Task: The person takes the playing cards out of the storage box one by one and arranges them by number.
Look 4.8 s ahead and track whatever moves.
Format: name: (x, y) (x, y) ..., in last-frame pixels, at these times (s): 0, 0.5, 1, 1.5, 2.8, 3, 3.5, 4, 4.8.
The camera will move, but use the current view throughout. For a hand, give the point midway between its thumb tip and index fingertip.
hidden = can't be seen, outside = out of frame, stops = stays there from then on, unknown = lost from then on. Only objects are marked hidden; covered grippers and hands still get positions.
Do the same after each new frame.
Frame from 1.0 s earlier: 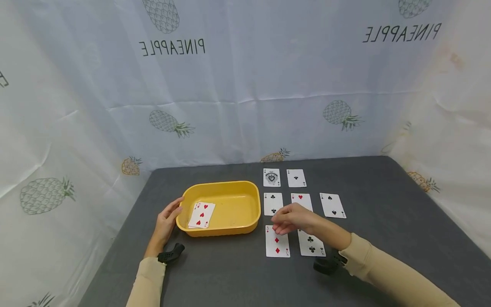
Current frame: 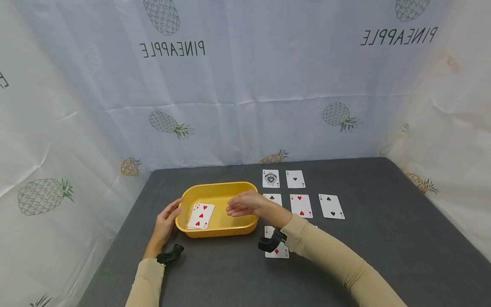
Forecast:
three of hearts card: (201, 216) (201, 216) (201, 216) (198, 214) (204, 214) (207, 211) (209, 207) (217, 202) (242, 203)
right hand: (226, 207) (214, 211) (211, 212) (205, 212) (211, 214) (212, 212) (215, 209) (224, 204) (250, 203)

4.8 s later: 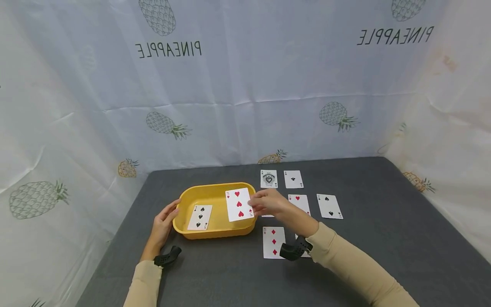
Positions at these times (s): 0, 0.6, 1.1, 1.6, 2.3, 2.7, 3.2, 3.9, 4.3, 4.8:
three of hearts card: (239, 204) (261, 208) (279, 211) (300, 216) (332, 227) (342, 234) (343, 238) stops
right hand: (248, 204) (269, 208) (288, 213) (310, 220) (344, 231) (354, 238) (356, 242) (350, 236) (328, 224) (291, 216)

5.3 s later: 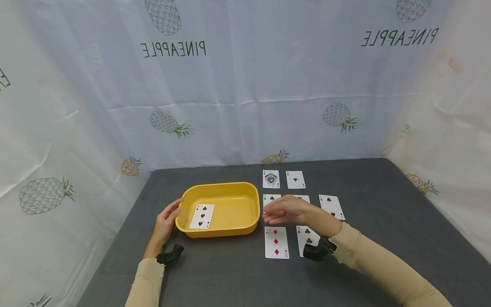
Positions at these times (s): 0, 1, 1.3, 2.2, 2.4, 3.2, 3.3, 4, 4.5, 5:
three of spades card: (203, 216) (203, 216) (203, 216) (199, 215) (199, 215) (198, 212) (198, 212) (202, 207) (206, 209) (216, 209)
right hand: (264, 214) (227, 210) (221, 212) (207, 215) (206, 215) (202, 217) (203, 216) (208, 213) (214, 213) (224, 213)

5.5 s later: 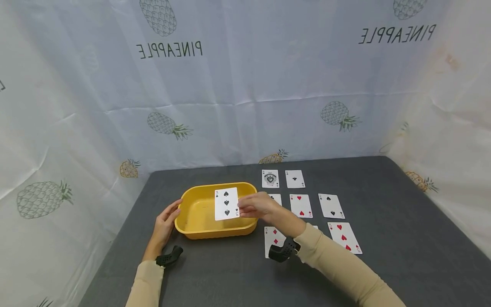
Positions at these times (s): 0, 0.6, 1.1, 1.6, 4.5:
three of spades card: (226, 204) (250, 201) (275, 196) (299, 195) hidden
right hand: (237, 207) (261, 203) (286, 200) (311, 199) unknown

